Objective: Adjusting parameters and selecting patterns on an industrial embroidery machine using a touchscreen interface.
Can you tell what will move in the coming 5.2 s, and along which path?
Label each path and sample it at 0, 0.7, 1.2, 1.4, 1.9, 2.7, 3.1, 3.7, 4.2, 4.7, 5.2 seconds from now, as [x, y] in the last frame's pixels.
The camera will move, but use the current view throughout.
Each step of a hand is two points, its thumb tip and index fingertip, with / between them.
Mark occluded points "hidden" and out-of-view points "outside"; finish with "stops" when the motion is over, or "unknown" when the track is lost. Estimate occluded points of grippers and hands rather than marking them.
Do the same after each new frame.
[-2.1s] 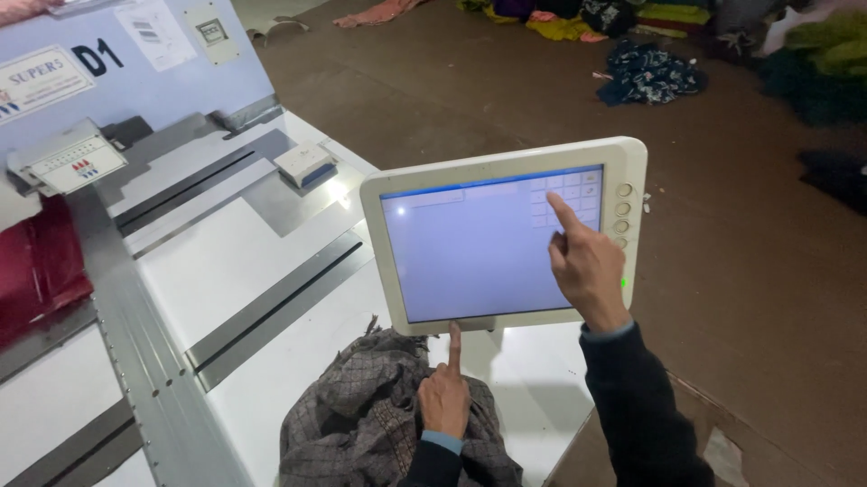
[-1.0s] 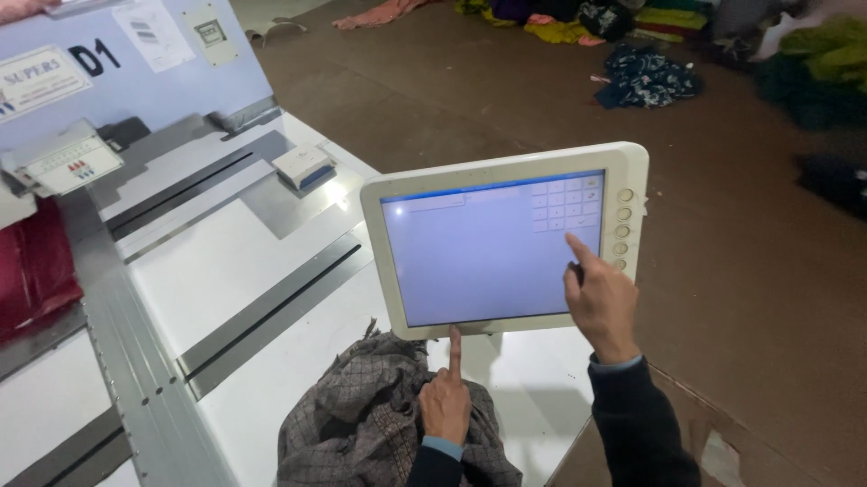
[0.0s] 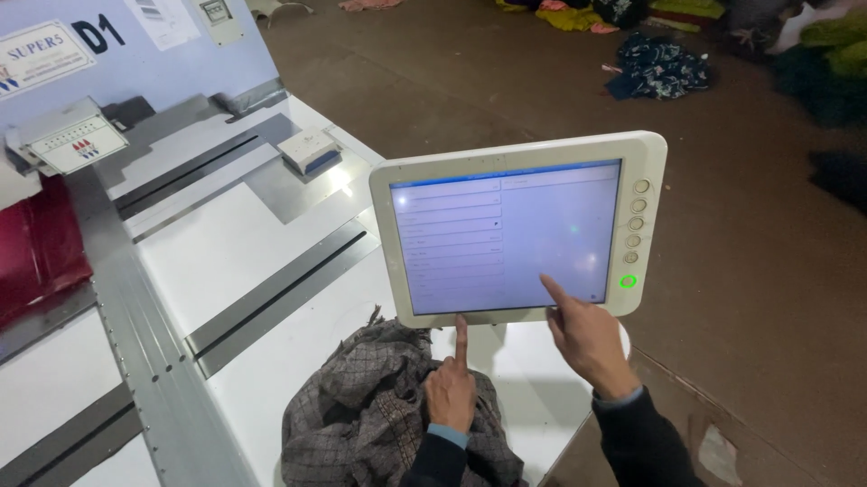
left hand: [455, 375]/[458, 322] [454, 375]/[459, 321] [455, 370]/[459, 322] [457, 372]/[458, 324] [455, 372]/[459, 323] [499, 383]/[503, 375] [502, 395]/[503, 394] [485, 420]/[488, 419] [483, 433]/[482, 435] [481, 435]/[481, 433] [497, 432]/[500, 428]
right hand: [554, 314]/[544, 276] [514, 327]/[503, 288] [578, 343]/[571, 315] [595, 341]/[590, 312] [588, 342]/[580, 315] [529, 370]/[527, 330] [519, 335]/[531, 284] [505, 267]/[525, 212] [506, 240]/[542, 182] [507, 239]/[525, 197] [521, 306]/[520, 292]

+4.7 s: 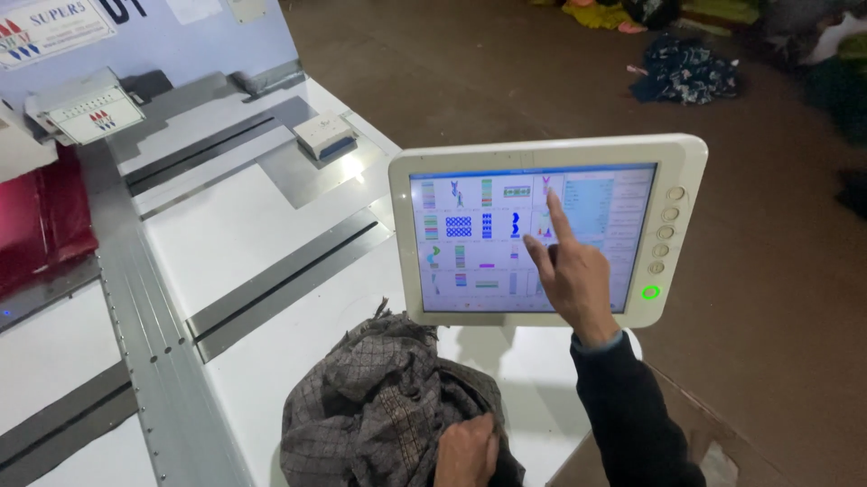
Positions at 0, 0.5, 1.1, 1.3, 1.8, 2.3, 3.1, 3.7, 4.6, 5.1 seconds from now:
left hand: [485, 437]/[485, 436] [503, 437]/[505, 433] [505, 451]/[510, 445] [508, 454]/[511, 447] [502, 443]/[509, 435] [501, 443]/[509, 432] [495, 443]/[507, 433] [494, 443]/[502, 437] [496, 440]/[505, 430] [496, 438]/[505, 425]
right hand: [530, 240]/[551, 197] [538, 310]/[537, 295] [577, 334]/[575, 324] [555, 352]/[549, 322] [517, 359]/[512, 314] [503, 353]/[494, 309] [501, 351]/[490, 310] [503, 354]/[492, 317] [501, 354]/[493, 316] [538, 345]/[538, 323]

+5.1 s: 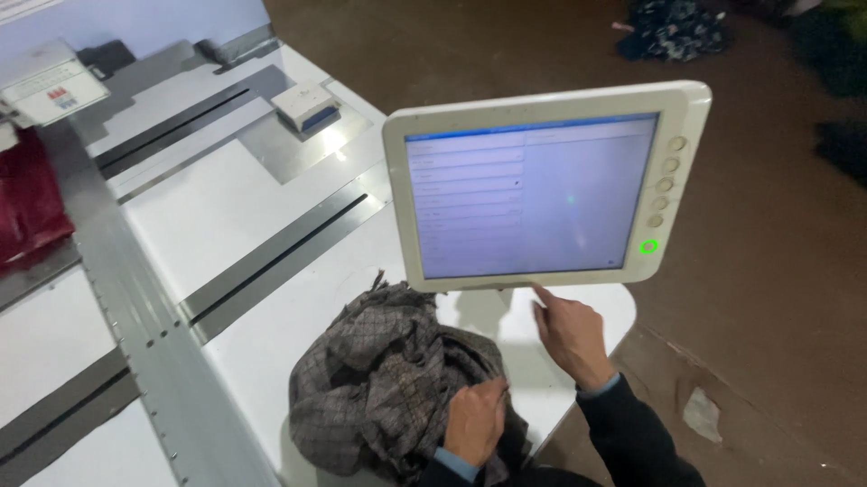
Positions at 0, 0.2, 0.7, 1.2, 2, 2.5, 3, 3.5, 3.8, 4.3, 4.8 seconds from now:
left hand: [500, 398]/[508, 385] [500, 398]/[507, 386] [501, 400]/[510, 389] [497, 399]/[509, 386] [502, 399]/[511, 390] [499, 397]/[508, 391] [501, 398]/[509, 397] [490, 338]/[494, 320] [471, 327]/[487, 283] [468, 330]/[487, 283] [475, 333]/[484, 281]
right hand: [538, 306]/[537, 284] [610, 294]/[608, 272] [572, 303]/[565, 280] [545, 309]/[542, 280] [608, 295]/[605, 273] [577, 304]/[569, 279] [579, 305]/[573, 279] [572, 311]/[571, 280] [579, 310]/[579, 278] [591, 299]/[596, 271] [547, 301]/[543, 272]

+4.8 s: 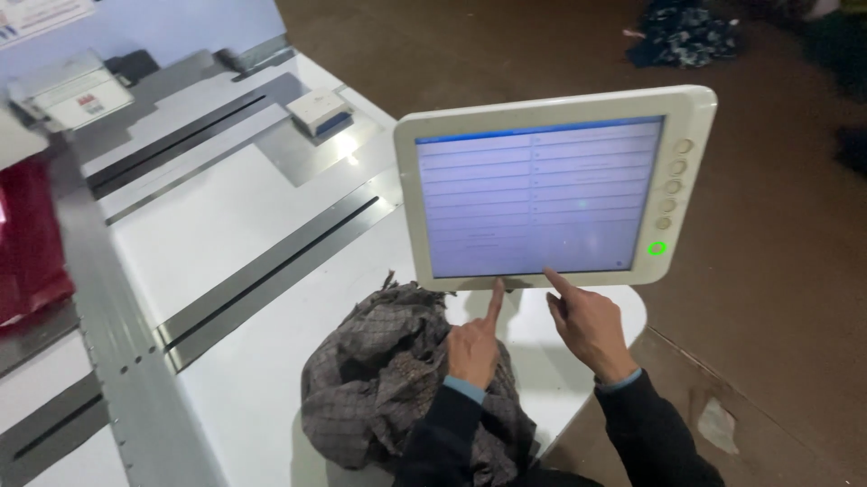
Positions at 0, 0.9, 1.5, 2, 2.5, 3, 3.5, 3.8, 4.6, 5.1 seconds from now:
left hand: [482, 331]/[491, 280] [496, 322]/[500, 316] [484, 334]/[498, 282] [483, 334]/[495, 282] [484, 331]/[496, 284] [482, 331]/[497, 281] [484, 331]/[491, 282] [488, 327]/[484, 280] [488, 322]/[482, 283] [485, 333]/[499, 282]
right hand: [554, 301]/[550, 272] [510, 281]/[501, 242] [524, 303]/[516, 275] [571, 303]/[568, 283] [618, 296]/[619, 272] [565, 310]/[558, 284] [551, 304]/[542, 279] [546, 305]/[535, 282] [523, 284]/[509, 240] [518, 285]/[500, 246]

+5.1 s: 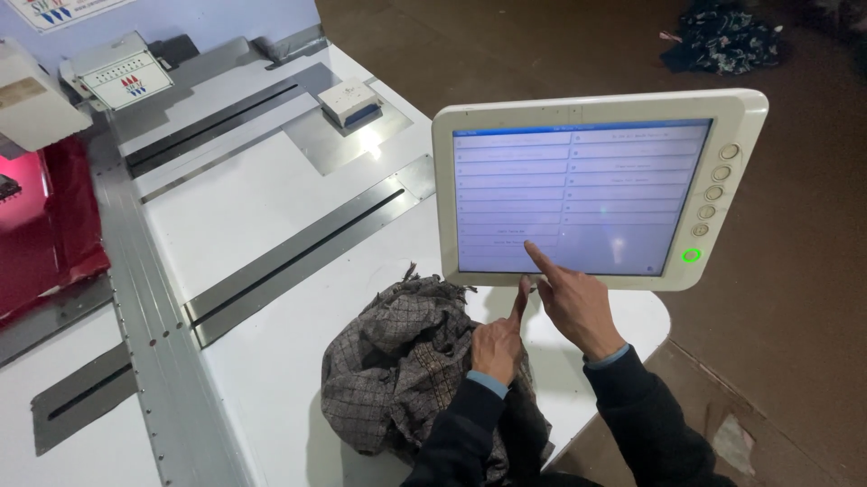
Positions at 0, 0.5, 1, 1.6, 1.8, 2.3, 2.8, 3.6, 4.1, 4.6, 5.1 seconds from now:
right hand: [544, 286]/[529, 245] [550, 290]/[535, 252] [582, 303]/[575, 281] [648, 300]/[648, 277] [632, 301]/[630, 280] [619, 287]/[620, 257] [622, 190]/[629, 142] [641, 302]/[636, 277] [653, 302]/[656, 269] [642, 197]/[656, 146] [643, 305]/[639, 278]

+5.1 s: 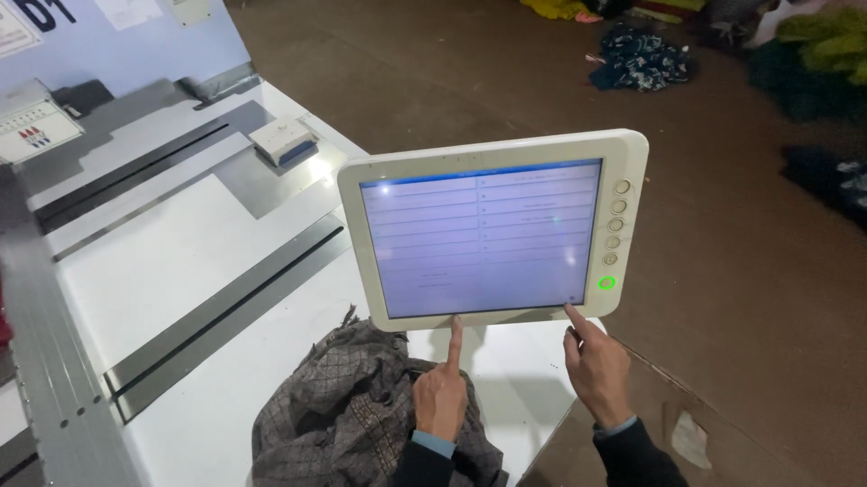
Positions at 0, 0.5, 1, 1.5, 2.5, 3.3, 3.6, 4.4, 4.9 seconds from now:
right hand: [573, 335]/[567, 307] [575, 332]/[570, 305] [543, 339]/[536, 302] [553, 340]/[544, 306] [468, 310]/[455, 267] [473, 308]/[465, 265] [471, 320]/[462, 284] [493, 293]/[492, 247] [490, 305]/[488, 267]

